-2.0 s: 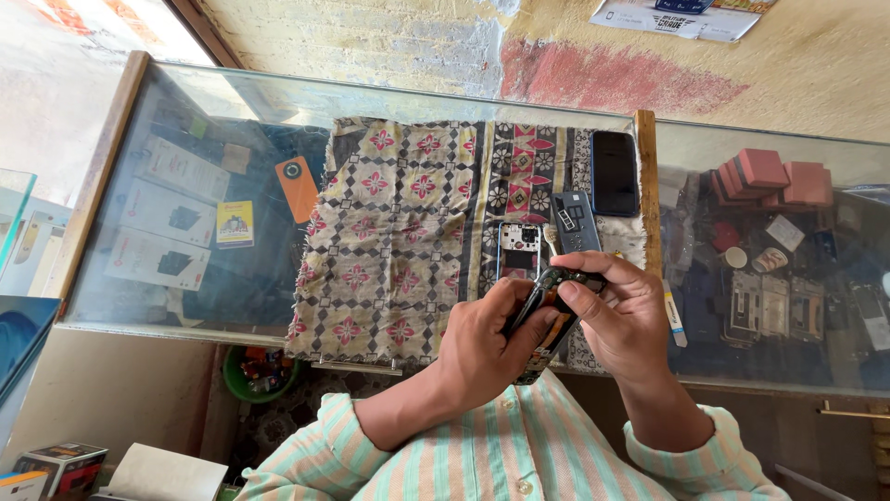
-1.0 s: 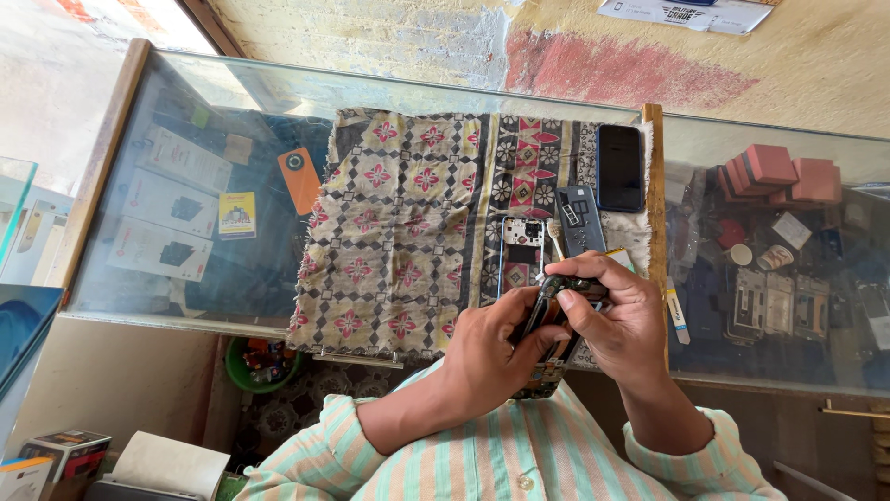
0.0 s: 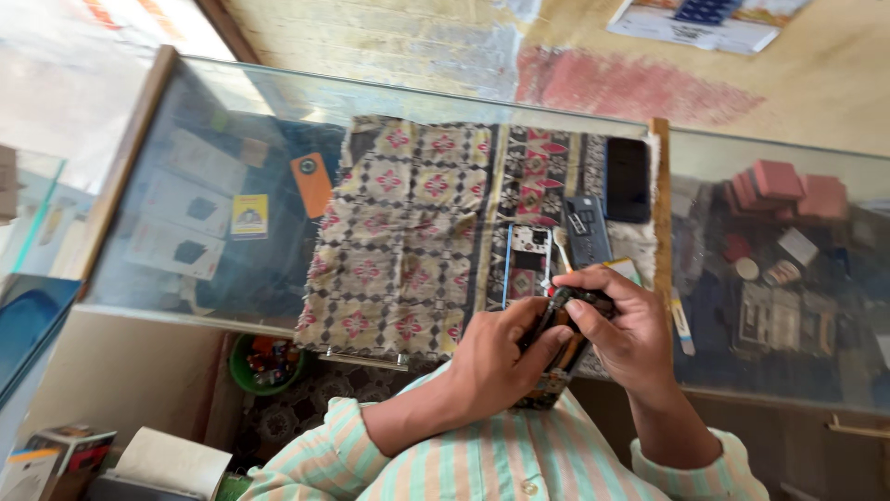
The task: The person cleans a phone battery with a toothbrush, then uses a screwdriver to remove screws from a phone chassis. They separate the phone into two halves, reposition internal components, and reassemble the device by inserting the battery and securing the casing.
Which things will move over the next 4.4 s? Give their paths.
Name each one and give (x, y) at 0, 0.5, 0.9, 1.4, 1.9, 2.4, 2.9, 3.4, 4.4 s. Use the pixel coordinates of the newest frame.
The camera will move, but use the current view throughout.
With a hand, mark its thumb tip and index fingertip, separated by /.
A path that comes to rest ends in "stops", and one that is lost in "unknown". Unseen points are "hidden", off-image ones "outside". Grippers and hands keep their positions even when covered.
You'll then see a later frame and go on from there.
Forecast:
opened phone chassis with screen: (559, 348) (567, 349) (570, 349) (572, 352) (573, 354) (570, 349) (555, 313) (546, 307) (509, 238)
left hand: (563, 334)/(552, 311) (565, 340)/(559, 312) (570, 340)/(564, 312) (573, 345)/(567, 315) (574, 349)/(572, 319) (571, 345)/(569, 311) (538, 313)/(546, 298) (515, 321)/(539, 286) (467, 239)/(476, 209)
right hand: (574, 303)/(564, 284) (584, 314)/(571, 290) (590, 316)/(574, 292) (592, 321)/(579, 298) (590, 324)/(580, 303) (595, 307)/(576, 285) (571, 278)/(572, 245) (552, 271)/(564, 252) (562, 276)/(566, 271)

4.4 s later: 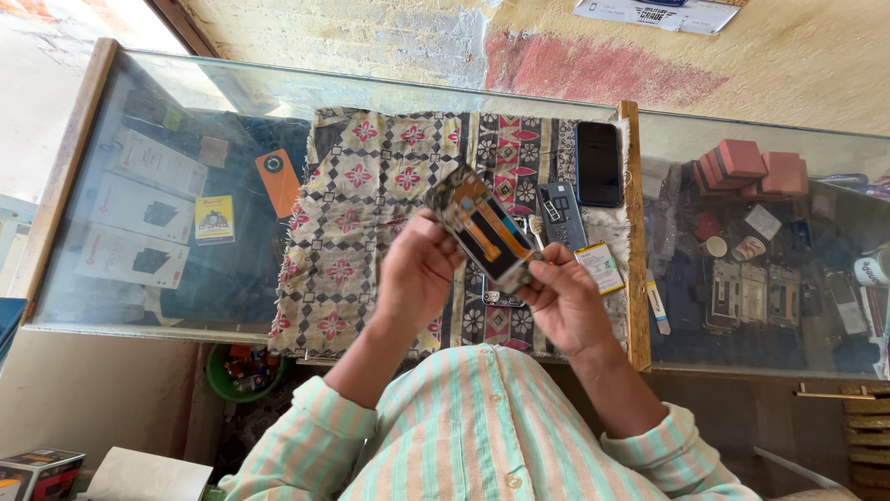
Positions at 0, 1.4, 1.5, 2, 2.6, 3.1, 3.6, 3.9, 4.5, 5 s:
opened phone chassis with screen: (483, 228) (480, 221) (479, 220) (490, 234) (512, 238) (437, 213) (423, 221) (447, 223) (488, 237) (494, 240)
white and yellow phone battery: (598, 269) (598, 269) (598, 269) (598, 269) (598, 269) (598, 269) (599, 268) (596, 265) (550, 240) (502, 247)
left hand: (439, 232)/(447, 200) (503, 273)/(471, 201) (503, 272)/(473, 202) (504, 292)/(477, 214) (527, 286)/(498, 214) (466, 256)/(426, 198) (447, 262)/(410, 204) (470, 268)/(428, 204) (451, 240)/(473, 210) (481, 248)/(475, 213)
right hand: (537, 264)/(540, 258) (518, 266)/(517, 264) (516, 268)/(519, 258) (508, 310)/(503, 266) (539, 286)/(527, 230) (598, 222)/(599, 199) (589, 261)/(608, 245) (574, 273)/(608, 246) (557, 238)/(560, 222) (510, 244)/(515, 225)

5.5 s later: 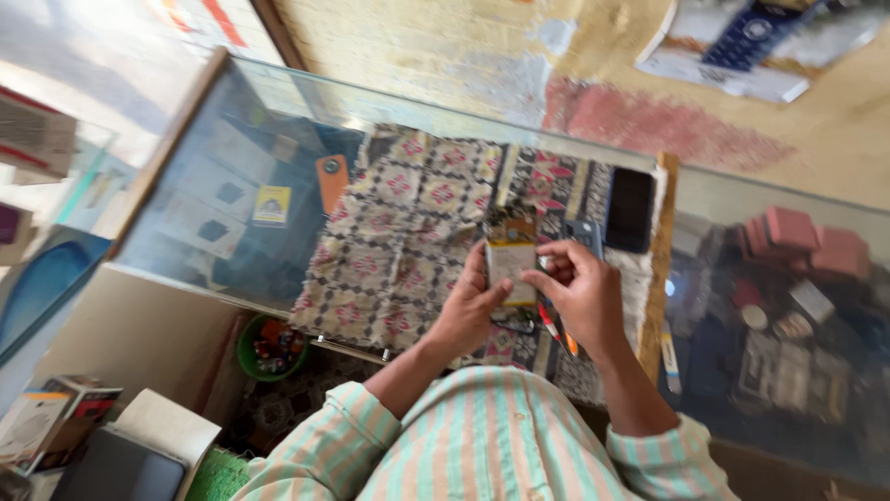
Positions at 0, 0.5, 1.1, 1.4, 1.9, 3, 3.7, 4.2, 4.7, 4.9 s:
opened phone chassis with screen: (512, 262) (511, 269) (538, 292) (538, 290) (543, 287) (547, 298) (540, 305) (539, 308) (546, 309) (539, 291)
white and yellow phone battery: (512, 271) (510, 290) (537, 316) (536, 313) (539, 308) (541, 317) (537, 320) (536, 323) (543, 324) (539, 307)
left hand: (512, 280)/(500, 235) (501, 259)/(506, 241) (532, 293)/(534, 267) (533, 290)/(536, 263) (536, 289)/(528, 257) (540, 295)/(542, 272) (536, 297)/(545, 274) (534, 302)/(541, 272) (510, 291)/(554, 271) (506, 287)/(543, 256)
right hand: (525, 276)/(542, 251) (522, 290)/(532, 265) (574, 275)/(565, 257) (575, 268)/(566, 249) (577, 266)/(569, 240) (575, 277)/(565, 250) (573, 281)/(563, 254) (573, 280)/(558, 252) (573, 270)/(556, 240) (580, 265)/(578, 233)

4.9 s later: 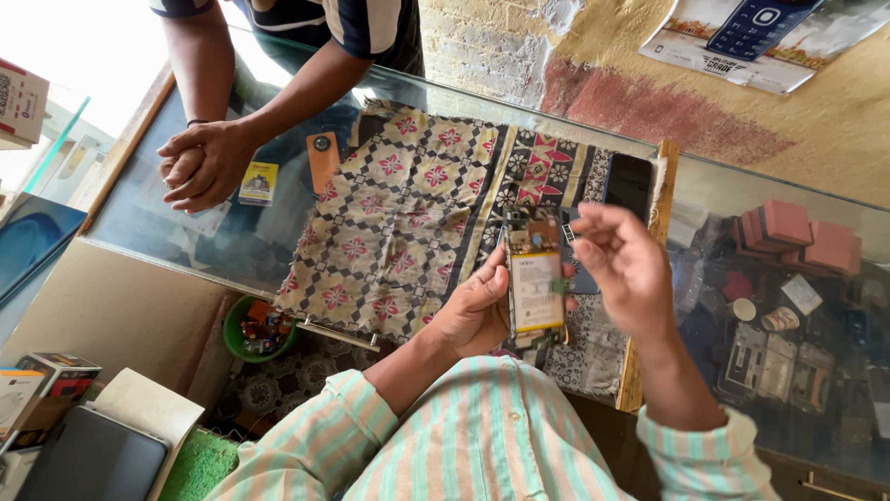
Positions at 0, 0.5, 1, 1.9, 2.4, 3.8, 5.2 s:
opened phone chassis with screen: (535, 276) (530, 273) (517, 279) (479, 267) (486, 273) (508, 261) (515, 257)
left hand: (502, 270)/(541, 239) (513, 256)/(530, 229) (505, 240)/(514, 246) (470, 223)/(465, 228) (477, 228)/(474, 232) (501, 223)/(499, 224) (511, 221)/(506, 219)
right hand: (578, 250)/(577, 218) (534, 301)/(539, 262) (528, 320)/(534, 282) (538, 280)/(546, 280) (542, 276)/(549, 276) (547, 261)/(555, 249) (551, 258)/(562, 246)

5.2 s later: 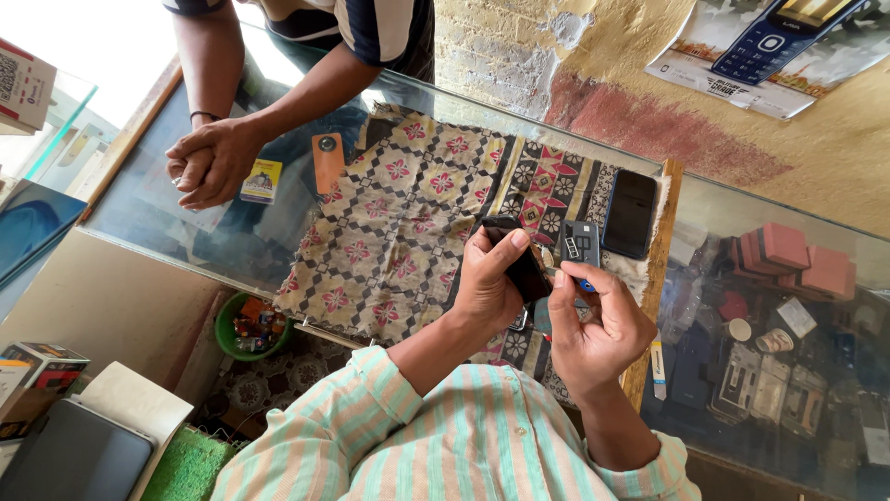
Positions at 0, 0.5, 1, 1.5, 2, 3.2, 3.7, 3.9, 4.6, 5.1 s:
opened phone chassis with screen: (523, 270) (523, 271) (524, 270) (527, 271) (528, 274) (539, 301) (539, 303) (538, 304) (539, 308) (539, 312)
left hand: (521, 234)/(515, 231) (521, 235)/(517, 233) (521, 238)/(524, 241) (523, 239)/(528, 246) (525, 240)/(531, 253) (530, 252)/(537, 259) stops

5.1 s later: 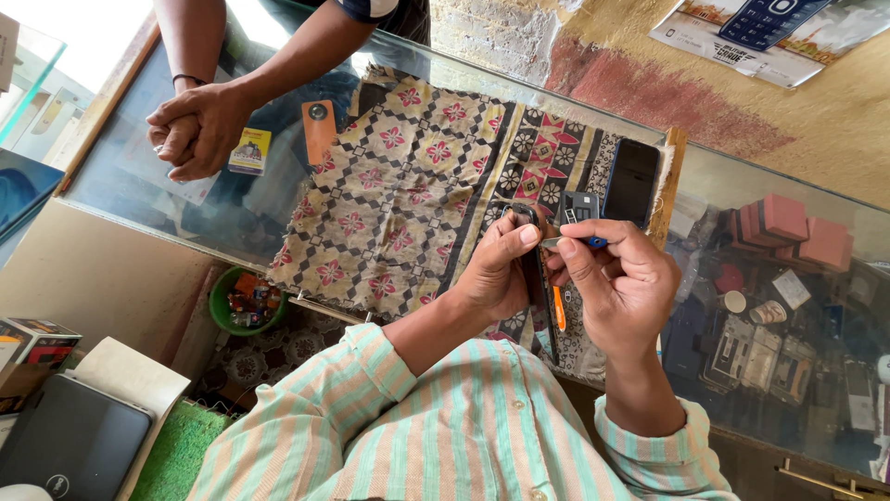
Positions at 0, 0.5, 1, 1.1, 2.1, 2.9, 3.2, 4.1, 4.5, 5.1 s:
opened phone chassis with screen: (537, 284) (532, 275) (528, 267) (529, 266) (519, 266) (522, 266) (522, 265) (535, 303) stops
small blue-handled metal tool: (578, 242) (584, 253) (576, 262) (575, 262) (565, 275) (566, 285) (567, 291) (547, 296) stops
left hand: (531, 229)/(538, 235) (523, 219)/(530, 233) (518, 217)/(527, 232) (517, 218)/(526, 233) (509, 223)/(512, 229) (510, 224)/(515, 230) (511, 222)/(515, 230) (522, 235)/(535, 251) stops
right hand: (566, 241)/(571, 231) (572, 249)/(575, 241) (560, 260)/(566, 250) (559, 260)/(564, 249) (548, 267)/(559, 254) (550, 273)/(562, 261) (548, 271)/(560, 263) (558, 298)/(563, 295) stops

